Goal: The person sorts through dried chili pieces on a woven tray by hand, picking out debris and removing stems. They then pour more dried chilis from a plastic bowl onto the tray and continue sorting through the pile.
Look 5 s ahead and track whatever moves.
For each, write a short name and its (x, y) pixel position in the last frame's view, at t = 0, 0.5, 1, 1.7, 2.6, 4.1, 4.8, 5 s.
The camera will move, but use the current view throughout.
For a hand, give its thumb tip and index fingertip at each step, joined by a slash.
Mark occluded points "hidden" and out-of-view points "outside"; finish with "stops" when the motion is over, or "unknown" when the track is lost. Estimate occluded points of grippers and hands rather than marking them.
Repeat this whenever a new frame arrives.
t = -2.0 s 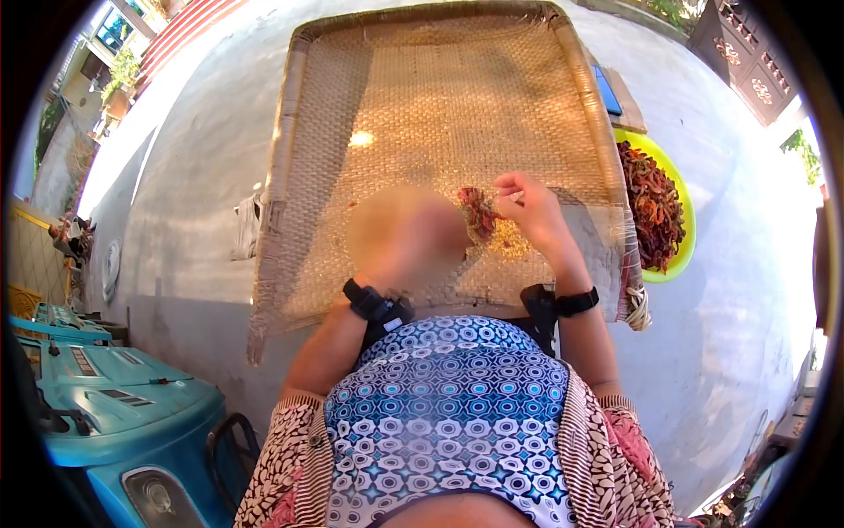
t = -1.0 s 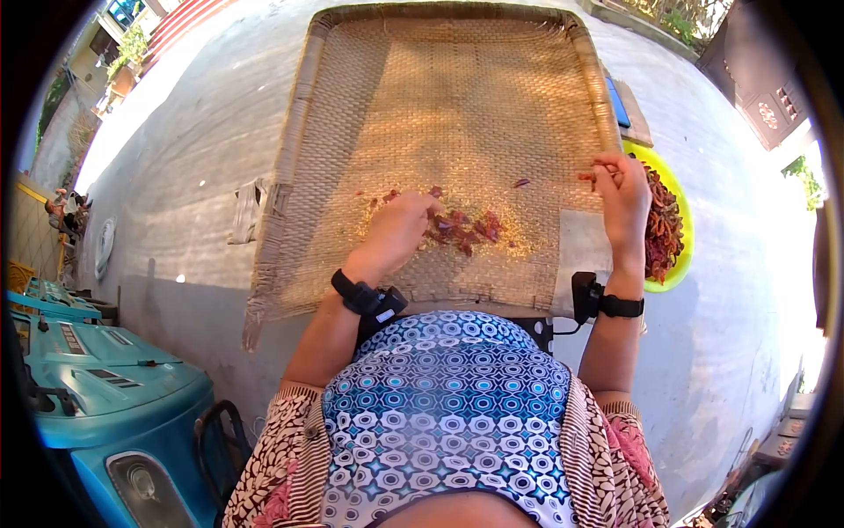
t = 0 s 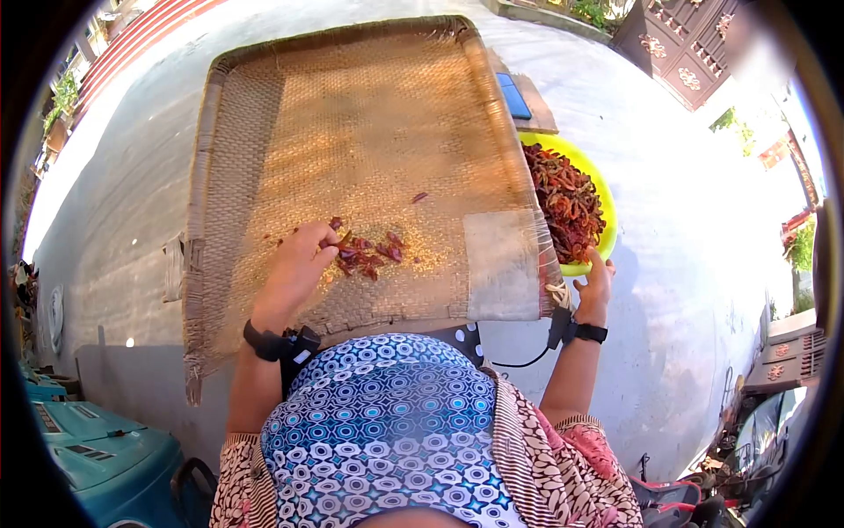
yellow-green plastic bowl: (570, 203) (571, 202) (614, 201) (490, 103) (318, 49) (636, 195) (575, 215) (575, 215)
heap of dried red chilis: (564, 202) (566, 202) (612, 202) (475, 99) (334, 182) (348, 195) stops
left hand: (335, 252)/(332, 243) (351, 264)/(345, 256) (352, 267)/(348, 260) (349, 270)/(346, 259) (335, 253)/(326, 233) (391, 321)/(407, 320) (382, 265)/(385, 261) (378, 258)/(380, 252)
right hand: (589, 249)/(607, 261) (580, 255)/(574, 249) (627, 259)/(628, 253) (538, 167)/(548, 148) (420, 127)/(400, 80) (661, 253)/(666, 248) (635, 236)/(636, 225) (488, 243)/(477, 234)

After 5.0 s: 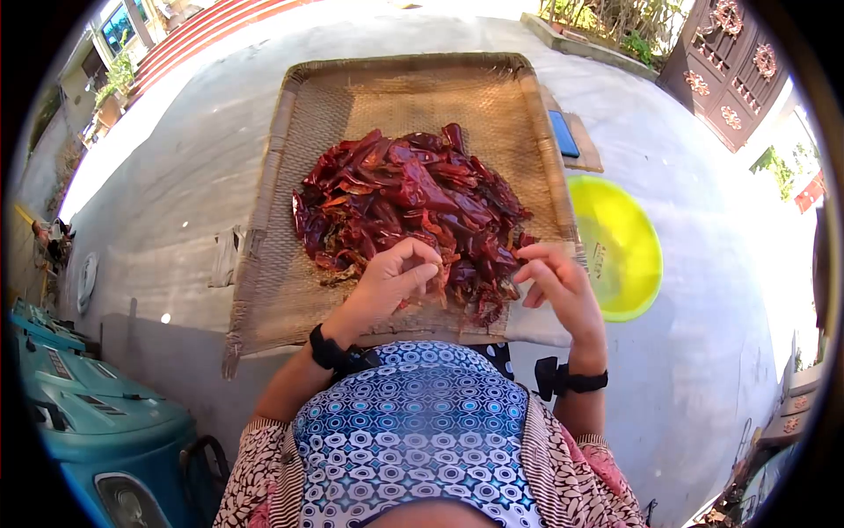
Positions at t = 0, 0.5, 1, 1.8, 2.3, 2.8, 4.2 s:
left hand: (435, 268)/(437, 263) (446, 295)/(452, 287) (449, 340)/(464, 336) (428, 310)/(431, 294) (394, 276)/(390, 245) (399, 271)/(391, 267) (404, 278)/(403, 267)
right hand: (533, 265)/(524, 256) (504, 262)/(496, 277) (490, 323)/(494, 329) (456, 295)/(450, 280) (441, 305)/(434, 296) (433, 293)/(430, 292) (427, 277)/(423, 292)

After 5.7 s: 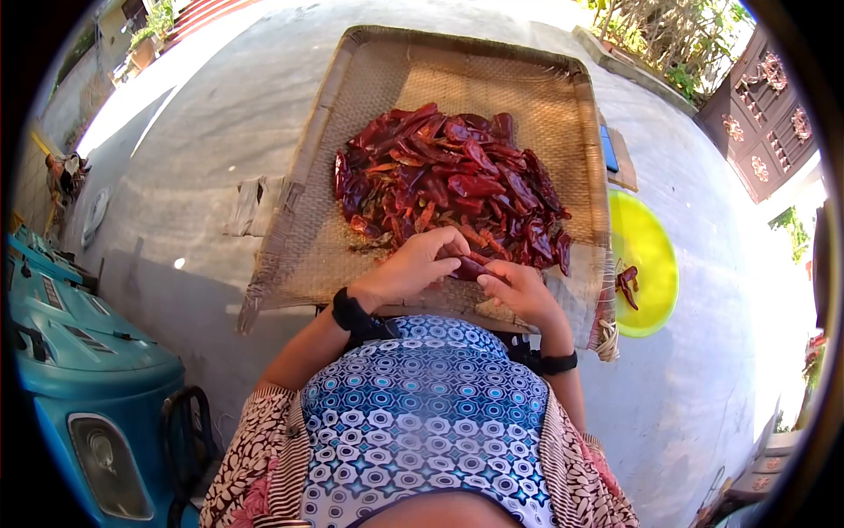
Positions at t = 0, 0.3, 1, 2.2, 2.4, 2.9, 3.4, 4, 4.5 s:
long dried red chili: hidden hidden (476, 187) (449, 206) (454, 221) (553, 197) (555, 193) (541, 202) hidden
left hand: (459, 263)/(464, 255) (458, 262)/(460, 255) (417, 243)/(419, 235) (440, 199)/(438, 188) (441, 209)/(448, 208) (410, 186)/(416, 186) (478, 282)/(479, 279) (447, 233)/(449, 225) (439, 219)/(445, 199)
right hand: (481, 280)/(481, 280) (485, 280)/(487, 291) (537, 239)/(525, 234) (521, 217)/(509, 210) (471, 235)/(462, 228) (560, 219)/(539, 217) (571, 206)/(545, 201) (549, 224)/(525, 222) (540, 222)/(527, 217)

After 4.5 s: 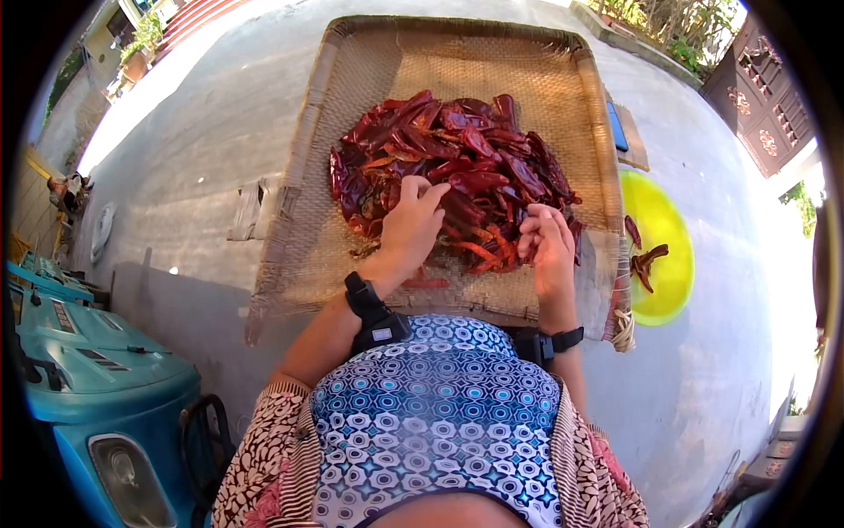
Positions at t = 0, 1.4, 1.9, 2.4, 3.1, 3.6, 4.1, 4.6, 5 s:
dried red chili: hidden hidden (406, 186) (458, 243) hidden hidden hidden hidden hidden
dried red chili: hidden hidden hidden hidden hidden (464, 254) (604, 190) hidden hidden
left hand: (440, 213)/(445, 192) (394, 199)/(378, 176) (403, 195)/(399, 186) (438, 238)/(444, 239) (427, 220)/(428, 211) (447, 252)/(448, 250) (443, 236)/(451, 227) (442, 221)/(455, 220) (471, 223)/(476, 218)
right hand: (547, 211)/(533, 206) (591, 218)/(574, 208) (513, 222)/(503, 211) (477, 244)/(471, 247) (603, 218)/(588, 207) (469, 258)/(463, 259) (603, 216)/(587, 208) (551, 233)/(561, 219) (490, 237)/(491, 230)

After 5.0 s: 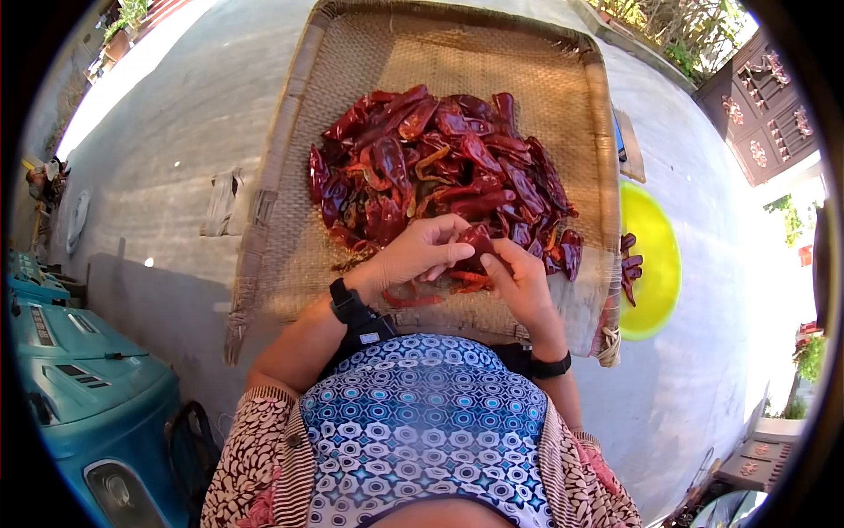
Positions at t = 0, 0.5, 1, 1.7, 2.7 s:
dried red chili: (475, 246) (551, 230) hidden hidden hidden
dried red chili: hidden hidden (535, 256) (490, 262) (606, 231)
left hand: (469, 246)/(473, 237) (456, 242)/(476, 239) (449, 251)/(475, 252) (462, 281)/(479, 257) (452, 263)/(465, 264)
right hand: (486, 258)/(488, 250) (564, 238)/(555, 243) (523, 259)/(544, 238) (484, 266)/(488, 250) (630, 242)/(617, 232)

